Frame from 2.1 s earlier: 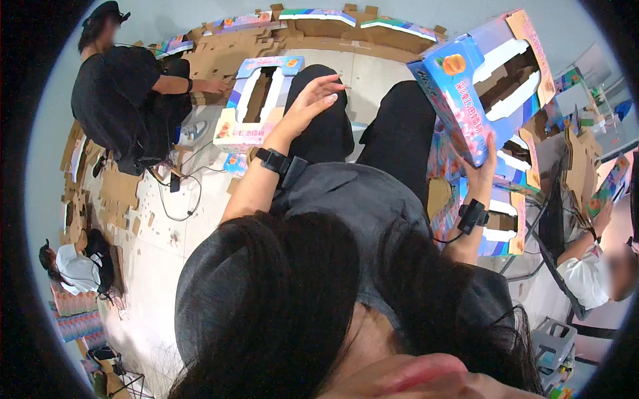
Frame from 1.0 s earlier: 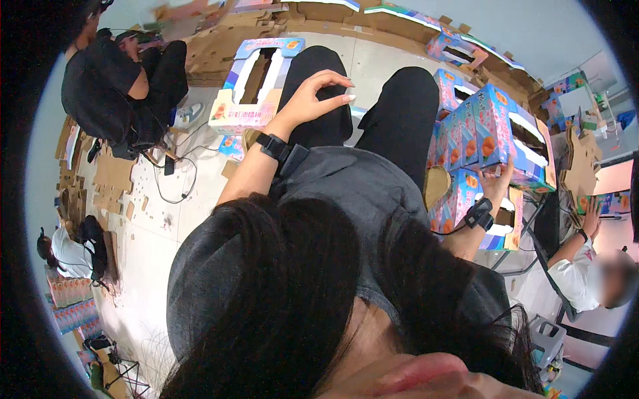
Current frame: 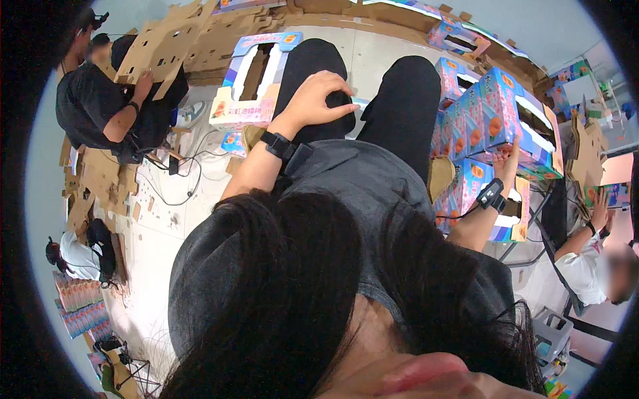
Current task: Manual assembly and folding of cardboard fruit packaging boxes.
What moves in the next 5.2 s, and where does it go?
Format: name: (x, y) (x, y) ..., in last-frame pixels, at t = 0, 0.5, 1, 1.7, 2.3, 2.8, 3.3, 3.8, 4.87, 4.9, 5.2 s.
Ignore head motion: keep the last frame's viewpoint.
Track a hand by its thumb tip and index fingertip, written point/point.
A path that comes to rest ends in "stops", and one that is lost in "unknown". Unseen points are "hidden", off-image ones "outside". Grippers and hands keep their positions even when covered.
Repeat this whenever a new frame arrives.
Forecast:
blue and orange peach box: (255, 78) (255, 78) (255, 78) (261, 69) (244, 20) (351, 24) (379, 48) (376, 50) (376, 59) (374, 60) (381, 72)
left hand: (353, 106)/(348, 96) (351, 106)/(348, 93) (258, 76)/(244, 73) (279, 77)/(260, 89) (240, 19)/(235, 28) (323, 59)/(305, 42) (336, 73)/(324, 54) (365, 107)/(367, 65) (365, 151)/(393, 102) (363, 152)/(394, 105) (354, 163)/(388, 124)
right hand: (517, 138)/(508, 144) (517, 137)/(507, 141) (513, 148)/(522, 158) (512, 166)/(522, 172) (516, 147)/(527, 149) (536, 152)/(548, 161) (406, 92)/(428, 75) (402, 85)/(427, 64) (521, 81)/(541, 80) (524, 82)/(538, 81) (521, 93)/(520, 76)

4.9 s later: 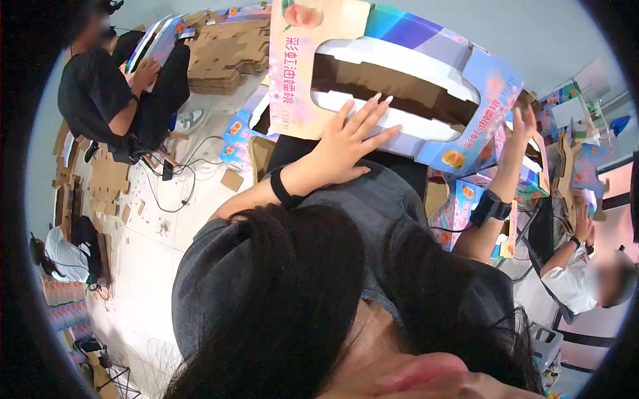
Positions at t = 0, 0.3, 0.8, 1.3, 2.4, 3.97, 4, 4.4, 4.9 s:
blue and orange peach box: (387, 87) (388, 98) (395, 90) (411, 64) (431, 90) (443, 83) (443, 83) (435, 81) (425, 83)
left hand: (367, 171)/(399, 129) (357, 182)/(392, 146) (365, 173)/(382, 144) (389, 153)/(353, 81) (332, 118)/(327, 64) (357, 116)/(349, 59) (356, 117)/(349, 60) (341, 138)/(339, 60) (345, 134)/(346, 61)
right hand: (515, 108)/(527, 106) (511, 118)/(511, 102) (519, 134)/(513, 111) (500, 131)/(488, 112) (464, 164)/(469, 130) (472, 128)/(480, 101) (472, 127)/(481, 101) (472, 115)/(471, 95) (460, 148)/(458, 120)

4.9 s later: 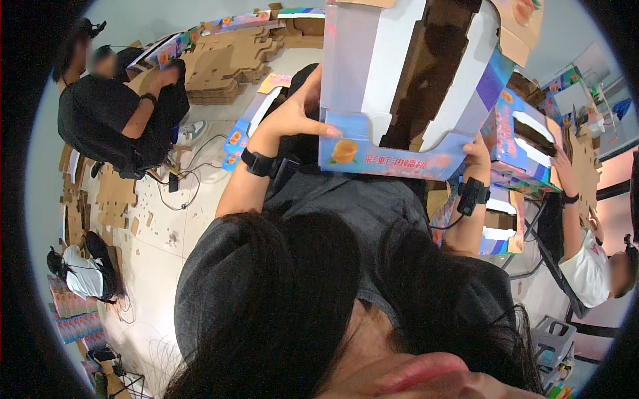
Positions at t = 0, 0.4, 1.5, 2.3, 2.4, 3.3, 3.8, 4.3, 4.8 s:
blue and orange peach box: (419, 80) (409, 79) (405, 87) (394, 82) (393, 79) (290, 94) (306, 86) (386, 82) (448, 90)
left hand: (337, 139)/(335, 64) (312, 123)/(321, 73) (320, 125)/(307, 67) (291, 89)/(294, 53) (289, 79)/(292, 47) (196, 118)/(217, 100) (215, 112)/(223, 94) (266, 105)/(278, 69) (310, 66)/(306, 50)
right hand: (460, 146)/(458, 116) (453, 156)/(454, 113) (478, 138)/(493, 107) (496, 107)/(498, 76) (494, 106)/(495, 70) (363, 173)/(366, 135) (419, 155)/(415, 135) (445, 177)/(452, 133) (467, 153)/(456, 144)

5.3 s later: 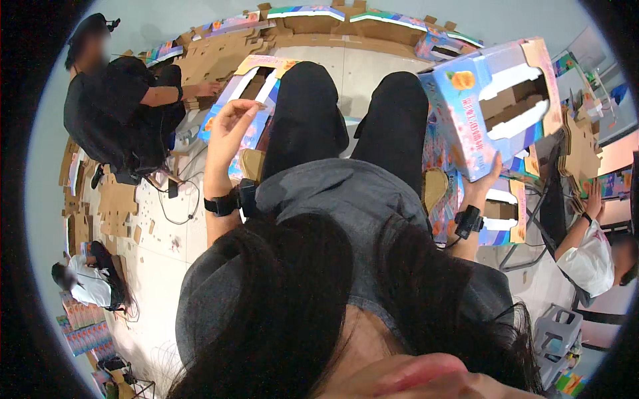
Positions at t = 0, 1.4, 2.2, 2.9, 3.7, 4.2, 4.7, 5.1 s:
blue and orange peach box: (492, 104) (509, 128) stops
left hand: (253, 110)/(256, 106) (266, 107)/(270, 106) (266, 108)/(271, 107) (270, 110)/(273, 102) (263, 99)/(237, 78) (229, 96)/(221, 85) (265, 136)/(241, 112) (258, 107)/(231, 101)
right hand: (500, 154)/(482, 140) (516, 149)/(508, 151) (514, 144)/(508, 148) (518, 156)/(509, 160) (443, 85)/(475, 65) (424, 104)/(418, 105) (401, 130)/(403, 119) (401, 130)/(401, 118)

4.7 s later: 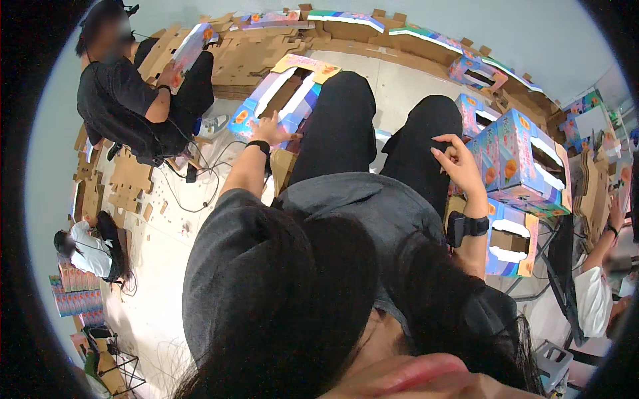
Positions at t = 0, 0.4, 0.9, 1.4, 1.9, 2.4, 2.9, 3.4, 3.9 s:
blue and orange peach box: (283, 97) (284, 95) (296, 38) (413, 61) (413, 66) (404, 72) (406, 99) (437, 100) (443, 95)
left hand: (296, 136)/(273, 109) (293, 106)/(266, 96) (317, 112)/(278, 102) (402, 174)/(375, 144) (332, 119)/(268, 85) (333, 152)/(314, 101) (244, 143)/(275, 87) (268, 123)/(304, 79) (343, 163)/(319, 77)
right hand: (434, 152)/(437, 141) (434, 152)/(436, 140) (430, 150)/(438, 127) (398, 144)/(442, 111) (430, 147)/(462, 106) (444, 166)/(469, 110) (484, 188)/(489, 160) (513, 208)/(502, 180) (529, 128)/(519, 95)

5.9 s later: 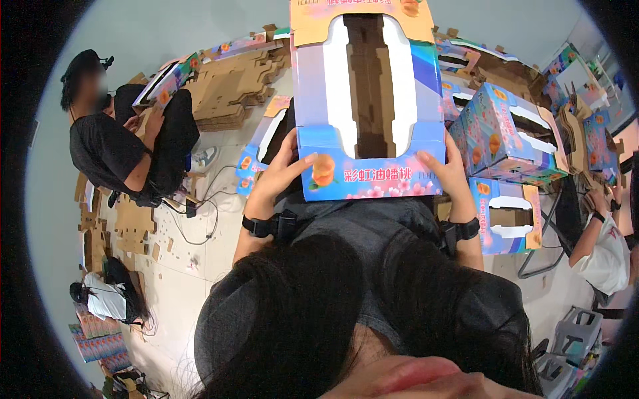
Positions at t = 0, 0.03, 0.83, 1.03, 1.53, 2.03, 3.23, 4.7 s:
blue and orange peach box: (367, 98) (367, 98) (389, 94) (388, 96) (378, 101) (480, 109) (517, 224) (521, 212)
left hand: (313, 157)/(303, 127) (313, 156)/(301, 126) (323, 181)/(300, 114) (325, 183)/(297, 112) (304, 149)/(286, 116) (265, 130)/(277, 117) (299, 154)/(297, 130) (293, 157)/(291, 136)
right hand: (420, 152)/(430, 125) (420, 154)/(430, 125) (422, 175)/(441, 138) (375, 195)/(399, 177) (379, 179)/(401, 169) (472, 174)/(482, 179) (506, 217)/(506, 232) (510, 208)/(516, 207)

